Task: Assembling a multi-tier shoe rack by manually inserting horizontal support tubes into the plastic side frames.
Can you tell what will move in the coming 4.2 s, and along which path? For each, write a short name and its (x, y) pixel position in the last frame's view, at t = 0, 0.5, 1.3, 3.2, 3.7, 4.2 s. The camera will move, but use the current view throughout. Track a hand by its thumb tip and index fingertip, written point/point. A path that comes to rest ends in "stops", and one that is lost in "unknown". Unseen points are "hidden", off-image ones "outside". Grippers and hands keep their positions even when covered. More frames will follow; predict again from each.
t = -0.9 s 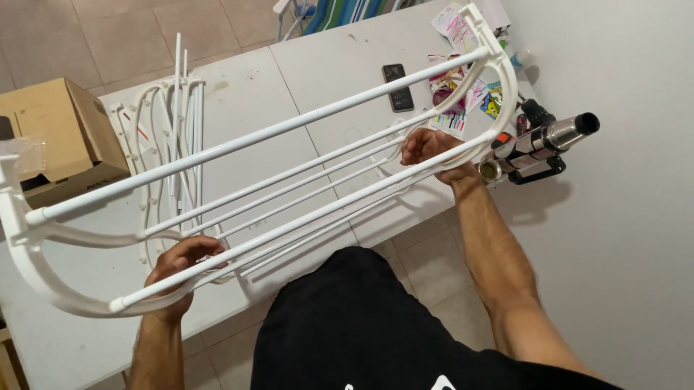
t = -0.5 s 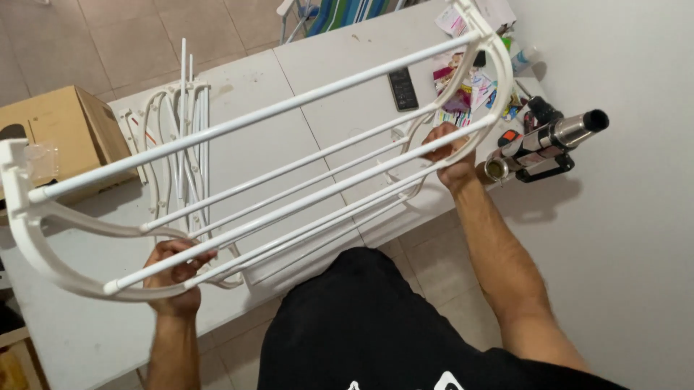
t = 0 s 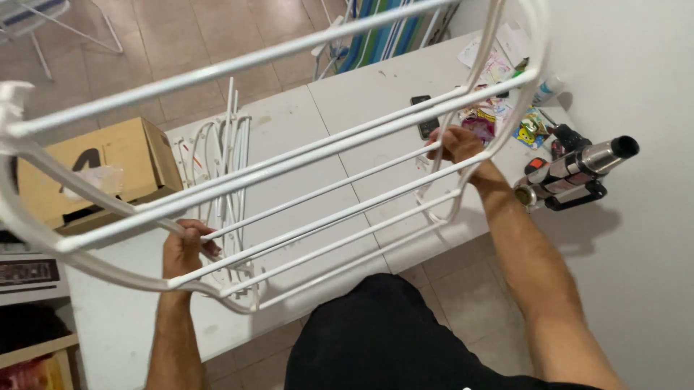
white partly assembled shoe rack: (298, 168) (290, 190) (328, 224) (331, 216) (327, 231) (356, 233)
left hand: (191, 228)/(207, 231) (122, 267)/(155, 250) (163, 302)/(179, 257) (169, 247)/(137, 219) (191, 246)/(156, 241) (207, 278)/(188, 266)
right hand: (439, 130)/(431, 133) (473, 140)/(454, 162) (452, 202)/(423, 181) unknown

